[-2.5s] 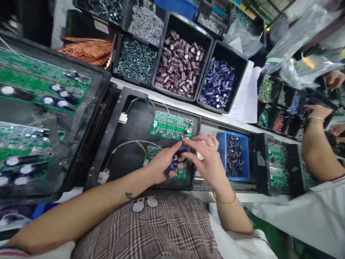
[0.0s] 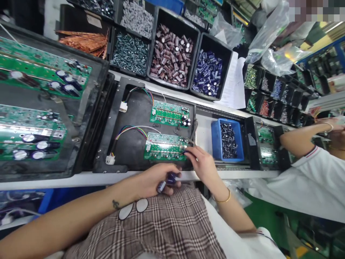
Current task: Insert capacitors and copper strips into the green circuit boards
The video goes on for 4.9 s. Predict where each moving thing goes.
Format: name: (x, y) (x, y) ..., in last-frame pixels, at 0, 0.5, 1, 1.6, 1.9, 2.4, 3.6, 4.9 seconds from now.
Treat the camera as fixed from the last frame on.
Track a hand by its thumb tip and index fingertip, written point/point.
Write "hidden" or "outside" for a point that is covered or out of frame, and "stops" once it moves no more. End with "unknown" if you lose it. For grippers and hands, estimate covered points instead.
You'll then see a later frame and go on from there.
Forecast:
handful of blue capacitors: (168, 181) (166, 174) (164, 170) (165, 177) (160, 190) (152, 185) (171, 178) hidden
left hand: (182, 169)/(182, 169) (175, 163)/(179, 162) (171, 161)/(176, 159) (173, 166)/(174, 171) (176, 185)/(183, 185) (167, 181)/(174, 177) (180, 167)/(185, 171) (132, 33)/(128, 46)
right hand: (186, 152)/(183, 149) (184, 149)/(183, 147) (184, 154)/(179, 147) (177, 176)/(170, 168) (191, 164)/(187, 160) (188, 159)/(182, 159) (191, 155)/(186, 152) (202, 161)/(200, 157)

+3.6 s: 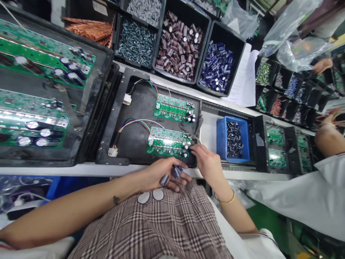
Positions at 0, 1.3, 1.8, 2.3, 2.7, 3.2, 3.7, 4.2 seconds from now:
handful of brown capacitors: hidden hidden hidden hidden hidden hidden (187, 38) (150, 58)
left hand: (183, 164)/(188, 168) (139, 20)/(134, 35) unknown
right hand: (195, 152)/(189, 149) (206, 159)/(204, 155) (200, 160)/(197, 155) (196, 158)/(194, 154) (193, 162)/(187, 155) (212, 108)/(207, 98) (195, 60)/(189, 61) (182, 117)/(177, 116)

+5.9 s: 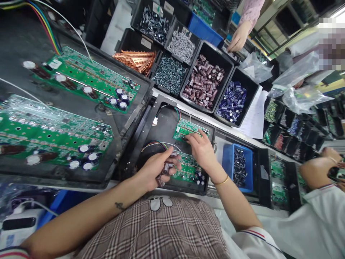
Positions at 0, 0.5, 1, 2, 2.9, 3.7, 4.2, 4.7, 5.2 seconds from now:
handful of brown capacitors: (168, 168) (164, 169) (163, 173) (172, 212) (168, 212) (156, 220) (154, 225) hidden hidden
left hand: (175, 148)/(180, 159) (172, 151)/(177, 154) (174, 154)/(179, 155) (182, 197)/(189, 204) (174, 203)/(181, 202) (167, 211)/(170, 206) (162, 218)/(175, 207) (158, 215)/(172, 203) (153, 178)/(163, 170)
right hand: (190, 141)/(184, 138) (181, 136)/(177, 136) (180, 139)/(174, 138) (191, 183)/(187, 176) (179, 181)/(178, 177) (173, 201)/(162, 191) (169, 178)/(168, 173) (168, 185)/(167, 178) (164, 180)/(161, 179)

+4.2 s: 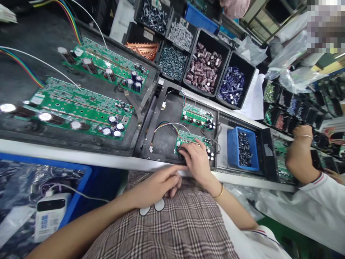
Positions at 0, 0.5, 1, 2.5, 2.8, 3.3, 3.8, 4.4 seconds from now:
black tray with two green circuit boards: (179, 127) (179, 127) (179, 127) (189, 137) (190, 130) (165, 125) (122, 104) (112, 96)
black tray with two green circuit boards: (280, 158) (280, 158) (280, 158) (280, 158) (280, 158) (231, 141) (198, 131) (191, 130)
handful of brown capacitors: hidden hidden hidden hidden hidden hidden (206, 72) (210, 65)
left hand: (180, 179)/(190, 173) (178, 171)/(188, 164) (168, 149)/(175, 143) (216, 86)/(213, 76) (216, 81)/(212, 73) (214, 78)/(212, 72) (213, 75)/(210, 74) (217, 54)/(219, 56)
right hand: (181, 151)/(180, 149) (181, 156)/(179, 152) (177, 154)/(174, 154) (218, 160)/(219, 163) (219, 155)/(222, 160) (200, 151)/(203, 154) (160, 148)/(162, 144) (214, 85)/(208, 87)

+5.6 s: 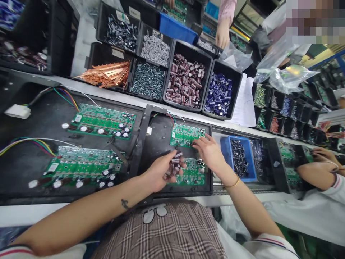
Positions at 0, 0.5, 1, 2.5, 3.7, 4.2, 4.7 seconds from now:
handful of brown capacitors: (174, 166) (173, 171) (171, 170) (171, 172) (180, 218) (177, 216) (169, 227)
left hand: (178, 152)/(183, 160) (180, 155)/(184, 162) (177, 156)/(183, 158) (178, 159)/(181, 164) (190, 203)/(190, 207) (181, 196)/(187, 204) (178, 203)/(185, 215)
right hand: (193, 145)/(191, 144) (185, 152)/(181, 149) (184, 145)/(181, 144) (170, 142)/(171, 141) (196, 187)/(190, 180) (187, 197)/(182, 191) (181, 184)/(181, 181)

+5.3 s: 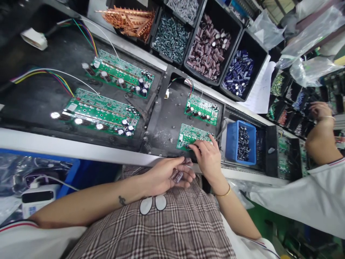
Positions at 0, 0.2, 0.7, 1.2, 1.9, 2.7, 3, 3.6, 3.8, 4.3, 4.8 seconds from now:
handful of brown capacitors: (179, 174) (178, 175) (174, 174) (176, 182) hidden hidden hidden hidden hidden hidden hidden
handful of blue capacitors: hidden hidden hidden hidden hidden (243, 74) (245, 79) (209, 128) (209, 128) (212, 133) (208, 130)
left hand: (184, 158)/(193, 166) (183, 157)/(190, 166) (181, 155)/(180, 170) (192, 171)/(187, 181) (241, 69)/(242, 57) (247, 75)/(249, 75) (262, 66)/(260, 71) (219, 119)/(216, 121) (218, 118)/(217, 123) (223, 123)/(220, 131) (222, 122)/(219, 125)
right hand: (190, 147)/(192, 146) (189, 148)/(190, 146) (186, 154)/(181, 150) (185, 147)/(181, 145) (243, 97)/(244, 88) (229, 114)/(224, 111) (221, 112)/(217, 110) (217, 112)/(214, 110) (225, 117)/(220, 110) (219, 118)/(215, 117) (218, 118)/(214, 118)

